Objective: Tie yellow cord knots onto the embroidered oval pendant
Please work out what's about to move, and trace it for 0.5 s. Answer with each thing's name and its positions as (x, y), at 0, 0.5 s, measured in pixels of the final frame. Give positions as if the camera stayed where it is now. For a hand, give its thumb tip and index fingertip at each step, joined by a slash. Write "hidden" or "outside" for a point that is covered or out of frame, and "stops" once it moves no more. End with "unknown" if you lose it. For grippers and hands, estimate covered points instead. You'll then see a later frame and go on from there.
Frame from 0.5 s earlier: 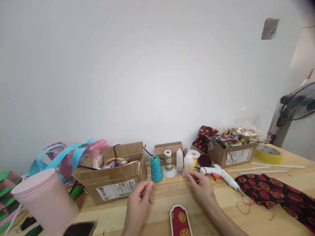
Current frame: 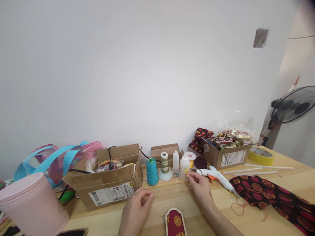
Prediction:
left hand: (154, 193)/(154, 199) (153, 191)/(151, 208)
right hand: (187, 174)/(185, 175) (200, 170)/(198, 179)

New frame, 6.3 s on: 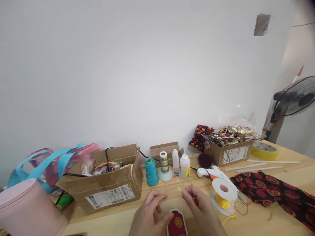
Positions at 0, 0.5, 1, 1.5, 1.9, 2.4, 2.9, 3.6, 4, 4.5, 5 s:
red and gold embroidered oval pendant: (177, 226) (173, 228) (166, 222) (166, 220) (165, 218) (162, 215) (166, 221) (166, 220) (166, 216) (161, 213) (162, 212)
length of yellow cord: (185, 191) (182, 215) (182, 208) (176, 205) (176, 197) (172, 202) (172, 203) (173, 202) (173, 204) (173, 202) (176, 197)
left hand: (169, 213)/(169, 202) (166, 213)/(169, 219) (166, 201)/(168, 203) (166, 201)/(166, 202) unknown
right hand: (182, 192)/(184, 203) (180, 215)/(179, 217) (173, 205)/(173, 211) (175, 200)/(175, 208) (177, 197)/(175, 202) (176, 202)/(170, 202) (174, 202)/(169, 205) (178, 202)/(174, 205) (178, 205)/(177, 210) (178, 204)/(174, 204) (179, 198)/(176, 203)

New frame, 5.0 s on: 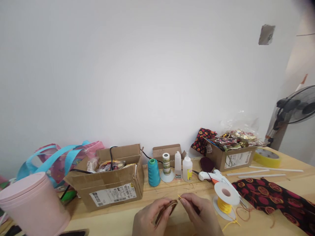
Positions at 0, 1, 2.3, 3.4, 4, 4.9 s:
length of yellow cord: (179, 197) (206, 170) (179, 196) (176, 205) (176, 209) (175, 205)
right hand: (183, 199)/(179, 204) (208, 174)/(204, 169) (183, 198)/(178, 198) (179, 206)/(183, 216) (179, 208)/(182, 220) (177, 208)/(178, 213)

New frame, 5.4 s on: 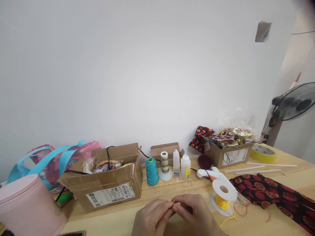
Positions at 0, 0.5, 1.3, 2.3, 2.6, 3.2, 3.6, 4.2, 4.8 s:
red and gold embroidered oval pendant: (170, 208) (166, 213) (166, 217) (154, 224) (154, 224) (154, 224) (154, 224) hidden hidden
length of yellow cord: (173, 203) (172, 206) (183, 189) (184, 188) (179, 202) (185, 198) (190, 198) (183, 202) (175, 206)
left hand: (170, 211)/(176, 206) (169, 213)/(171, 194) (164, 204)/(166, 198) (156, 197)/(159, 199) (177, 207)/(178, 193) (176, 200)/(186, 206) (185, 214)/(186, 218) (180, 209)/(182, 212) (176, 206)/(175, 205)
right hand: (174, 206)/(172, 211) (172, 205)/(172, 212) (187, 186)/(183, 185) (189, 189)/(189, 200) (187, 202)/(187, 208) (188, 182)/(187, 189) (200, 176)/(195, 174) (177, 220)/(168, 200) (180, 200)/(183, 217)

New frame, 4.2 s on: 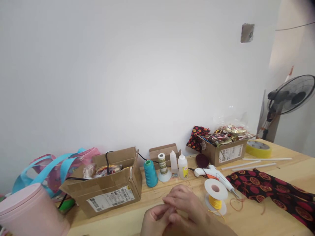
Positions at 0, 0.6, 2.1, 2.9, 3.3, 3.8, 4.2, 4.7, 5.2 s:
red and gold embroidered oval pendant: hidden hidden hidden (157, 221) (159, 217) (166, 219) (164, 218) (168, 221) (167, 223)
length of yellow cord: (178, 201) (172, 205) (173, 210) (182, 185) (178, 191) (172, 201) (177, 188) (171, 198) (170, 199)
left hand: (175, 208)/(178, 210) (171, 205)/(172, 205) (174, 207)/(176, 214) (165, 218)/(157, 195) (160, 220)/(158, 189) (170, 206)/(169, 196) (165, 200)/(165, 197) (167, 202)/(167, 198) (165, 202)/(165, 195)
right hand: (172, 218)/(163, 200) (176, 200)/(179, 215) (173, 202)/(176, 213) (179, 187)/(180, 197) unknown

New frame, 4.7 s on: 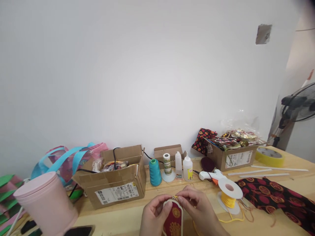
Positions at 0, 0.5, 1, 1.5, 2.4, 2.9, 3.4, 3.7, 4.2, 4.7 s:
red and gold embroidered oval pendant: (173, 220) (172, 221) (173, 223) (175, 227) (172, 225) (170, 212) (171, 213) (173, 215) (175, 222) (176, 223)
length of yellow cord: (176, 197) (175, 199) (175, 201) (175, 206) (182, 199) (177, 204) (179, 205) (178, 202) stops
left hand: (172, 201)/(172, 198) (170, 201)/(170, 194) (172, 202)/(173, 197) (176, 206)/(176, 204) (173, 202)/(174, 196) (175, 204)/(173, 195) (178, 206)/(179, 203) (175, 205)/(176, 200) (174, 203)/(178, 201) (174, 203)/(175, 198)
right hand: (178, 197)/(174, 201) (177, 198)/(174, 204) (178, 200)/(172, 201) (176, 203)/(176, 207) (183, 189)/(184, 197) (176, 206)/(172, 201) (178, 207)/(175, 204) (176, 205)/(176, 198) (176, 209)/(175, 198) (178, 201)/(178, 199)

